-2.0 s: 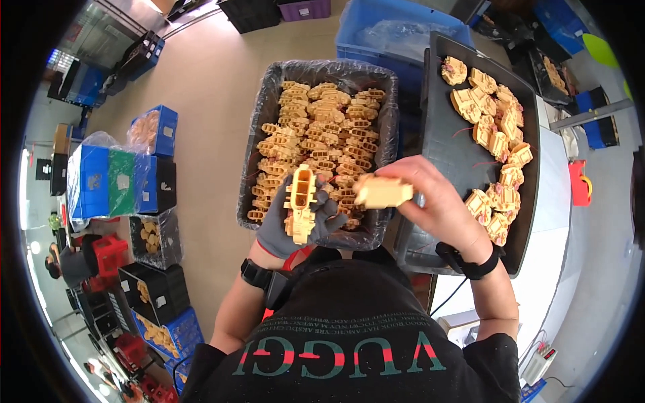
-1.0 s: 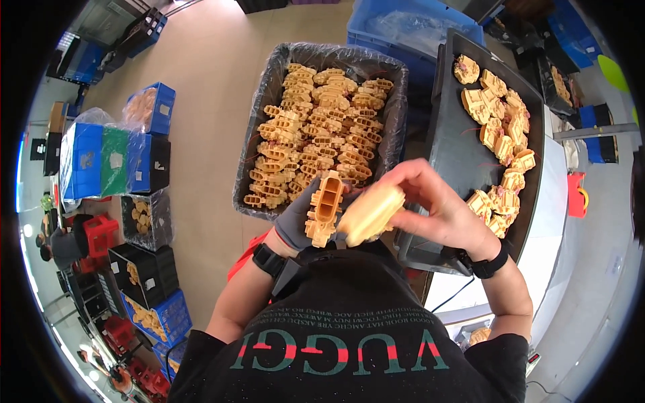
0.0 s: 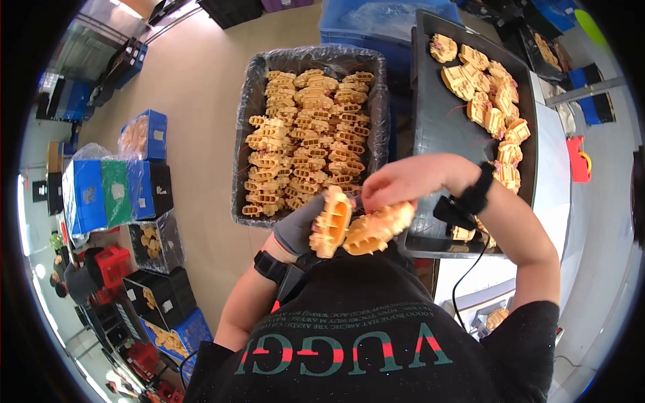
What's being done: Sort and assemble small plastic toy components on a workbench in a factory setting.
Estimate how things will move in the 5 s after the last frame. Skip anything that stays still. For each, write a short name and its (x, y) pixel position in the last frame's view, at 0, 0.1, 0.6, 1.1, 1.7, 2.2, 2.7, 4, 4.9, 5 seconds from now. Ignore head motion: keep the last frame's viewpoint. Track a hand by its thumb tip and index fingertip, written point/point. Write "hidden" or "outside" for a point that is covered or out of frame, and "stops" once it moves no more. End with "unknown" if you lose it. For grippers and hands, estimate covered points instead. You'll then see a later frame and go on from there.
tan plastic toy housing: (331, 222) (341, 223) (281, 226) (293, 225) (258, 217) (255, 220) (271, 214) (276, 212) (280, 232) (289, 228)
tan plastic toy housing: (379, 228) (377, 226) (311, 222) (317, 215) (274, 199) (263, 197) (290, 190) (294, 195) (292, 217) (299, 214)
tan plastic toy housing: (476, 185) (476, 185) (476, 185) (478, 181) (282, 197) (259, 215) (299, 201) (318, 204) (296, 227) (305, 224)
tan plastic toy housing: hidden hidden hidden hidden (471, 173) (471, 173) (471, 173) (456, 145) (309, 208) (318, 206)
left hand: (321, 197)/(342, 198) (327, 200)/(349, 199) (282, 214)/(298, 189) (290, 202)/(310, 195) (244, 199)/(261, 182) (231, 208)/(254, 186) (258, 200)/(271, 185) (278, 199)/(289, 177) (266, 212)/(292, 198) (272, 211)/(301, 202)
right hand: (368, 204)/(369, 212) (364, 202)/(369, 211) (484, 156)/(485, 145) (476, 187)/(485, 165) (306, 192)/(312, 147) (259, 196)/(267, 174) (292, 177)/(294, 167) (459, 139)/(463, 129) (300, 244)/(305, 185) (304, 241)/(316, 191)

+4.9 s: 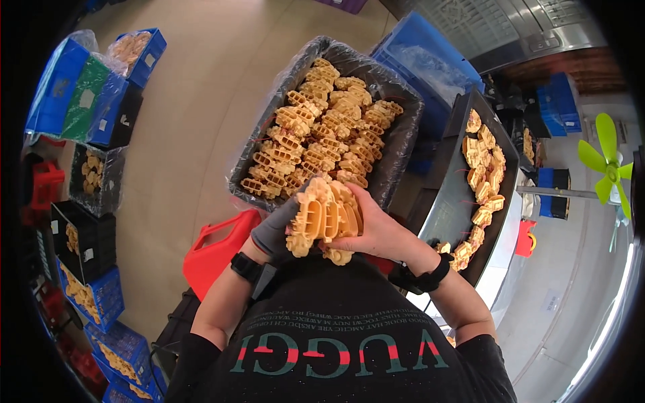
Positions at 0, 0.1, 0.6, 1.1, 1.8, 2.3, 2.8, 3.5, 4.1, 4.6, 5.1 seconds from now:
tan plastic toy housing: (305, 223) (312, 221) (337, 139) (317, 100) (314, 100) hidden hidden hidden hidden hidden hidden
tan plastic toy housing: (324, 212) (329, 210) (347, 129) (319, 90) (316, 90) hidden hidden hidden hidden hidden hidden
tan plastic toy housing: (339, 224) (343, 223) (361, 132) (324, 82) (321, 83) hidden hidden hidden hidden hidden hidden
tan plastic toy housing: (351, 210) (354, 210) (370, 121) (326, 71) (321, 72) hidden hidden hidden hidden hidden hidden
left hand: (298, 197)/(322, 192) (300, 198)/(327, 199) (321, 125)/(343, 128) (305, 98)/(323, 94) (316, 95)/(326, 108) (326, 100)/(327, 87) (316, 105)/(327, 94) (307, 103)/(313, 95) (302, 104)/(316, 95) (308, 121)/(303, 91) (313, 119)/(313, 92)
right hand: (335, 241)/(348, 185) (339, 239)/(348, 194) (364, 143)/(357, 113) (335, 90)/(319, 66) (332, 96)/(320, 66) (332, 92)/(322, 70) (321, 88)/(322, 77) (320, 87)/(321, 75) (321, 78)/(320, 68) (316, 93)/(319, 71) (313, 79)/(320, 65)

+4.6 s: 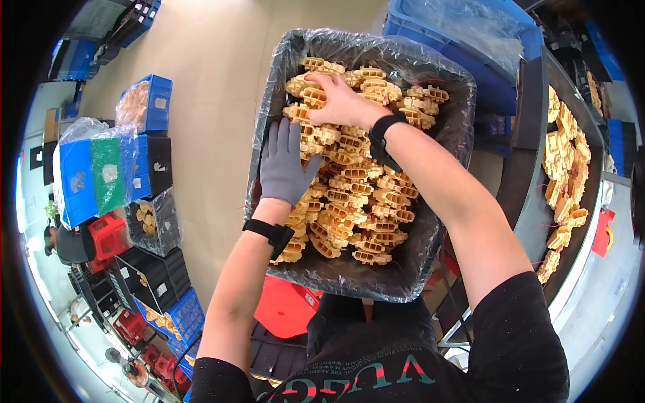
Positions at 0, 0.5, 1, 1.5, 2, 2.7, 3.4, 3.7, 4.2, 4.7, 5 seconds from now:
tan plastic toy housing: hidden hidden hidden (560, 151) (535, 156) (547, 109) (548, 110) (543, 111) (542, 105) (541, 139) (539, 143)
tan plastic toy housing: hidden hidden hidden (541, 100) (541, 100) (544, 97) (555, 99) (549, 101) (550, 97) (564, 132) (550, 148)
tan plastic toy housing: hidden hidden hidden (569, 120) (569, 120) (569, 120) (556, 92) (553, 93) (554, 94) (567, 144) (553, 159)
left hand: (314, 154)/(293, 119) (321, 149)/(306, 114) (331, 118)/(312, 82) (330, 107)/(322, 92) (330, 105)/(325, 94) (333, 103)/(327, 93) stops
right hand: (311, 113)/(310, 77) (302, 94)/(307, 69) (320, 61)/(317, 62) (410, 68)/(399, 55) (534, 176)/(547, 153) (558, 98)/(549, 96) (568, 113)/(559, 86) (560, 115)/(548, 93) (551, 92)/(561, 94) (567, 131)/(555, 108) (550, 147)/(536, 124)

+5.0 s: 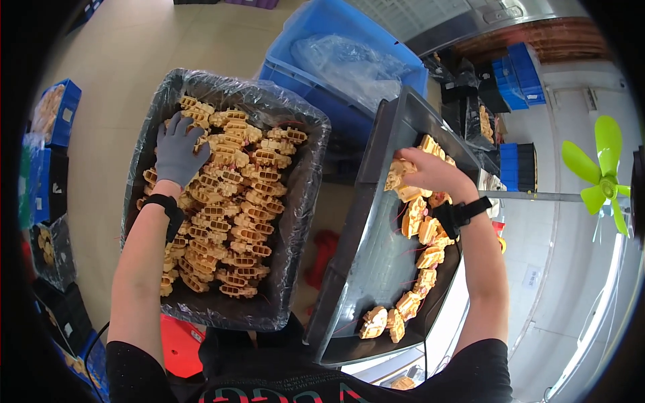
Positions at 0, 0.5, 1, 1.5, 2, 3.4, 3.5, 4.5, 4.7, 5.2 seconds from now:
tan plastic toy housing: (396, 175) (394, 197) (385, 220) (394, 248) (227, 112) (189, 113) (188, 113) (191, 124) stops
tan plastic toy housing: (406, 179) (404, 199) (396, 220) (395, 240) (229, 99) (190, 96) (191, 98) (193, 107) stops
tan plastic toy housing: (413, 188) (412, 207) (408, 226) (398, 230) (233, 86) (192, 86) (193, 87) stops
left hand: (203, 144)/(198, 132) (203, 144)/(197, 131) (201, 143)/(197, 132) (203, 142)/(199, 127) (213, 143)/(204, 122) (215, 144)/(194, 120) (214, 144)/(191, 119) (190, 184)/(179, 154) (192, 185)/(179, 153) (181, 304)/(165, 275)
right hand: (409, 178)/(395, 158) (411, 198)/(395, 174) (389, 219)/(389, 183) (395, 255)/(410, 225) (224, 107)/(245, 74) (208, 114)/(199, 107) (207, 119)/(198, 109) (212, 115)/(220, 100) (236, 121)/(241, 111) (233, 154)/(238, 141)

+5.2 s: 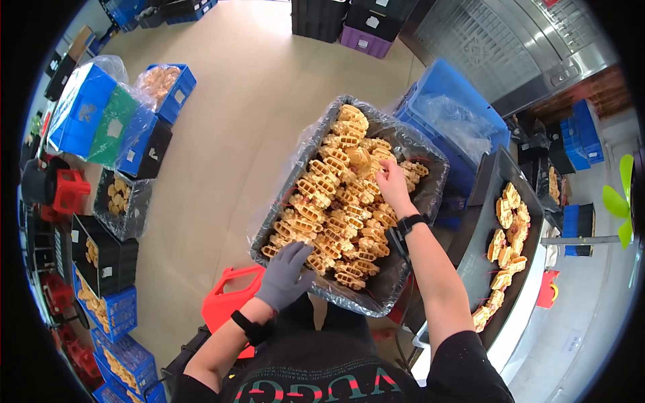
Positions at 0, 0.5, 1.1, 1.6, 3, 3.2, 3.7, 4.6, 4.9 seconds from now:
left hand: (312, 272)/(310, 243) (332, 156)/(332, 147) (326, 146)/(329, 139) (331, 156)/(330, 139) (329, 159)/(327, 143) (333, 161)/(328, 144) (338, 166)/(326, 141) (328, 298)/(336, 276) (351, 305)/(362, 284)
right hand: (376, 171)/(380, 162) (353, 162)/(358, 148) (347, 157)/(347, 142) (342, 149)/(341, 139) (362, 136)/(365, 128) (356, 131)/(366, 124) (374, 132)/(377, 131) unknown

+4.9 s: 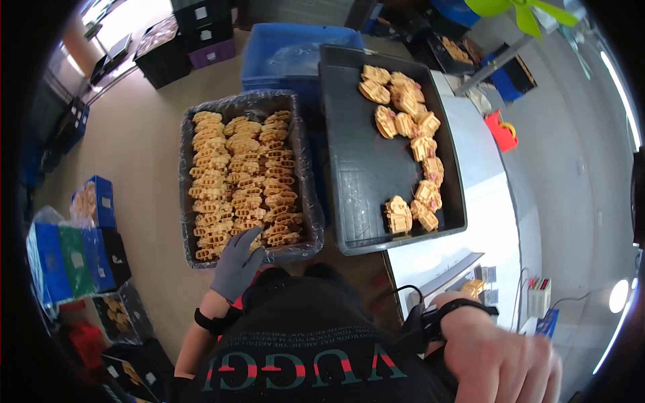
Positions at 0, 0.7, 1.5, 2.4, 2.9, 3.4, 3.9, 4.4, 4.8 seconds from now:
tan plastic toy housing: (398, 214) (389, 216) (308, 224) (313, 217) (314, 209) (291, 219) (260, 242) (233, 252) (214, 253)
tan plastic toy housing: (424, 215) (424, 215) (418, 213) (370, 194) (347, 209) (321, 222) (288, 240) (255, 251) (231, 255)
tan plastic toy housing: (427, 194) (427, 194) (427, 194) (427, 194) (427, 194) (427, 194) (427, 199) (283, 219) (249, 225)
left hand: (260, 252)/(257, 229) (361, 217)/(356, 197) (294, 193)/(323, 201) (295, 186)/(333, 184) (298, 181)/(331, 175) (272, 192)/(303, 187) (231, 220)/(265, 202) (200, 227)/(238, 214) (183, 229)/(216, 217)

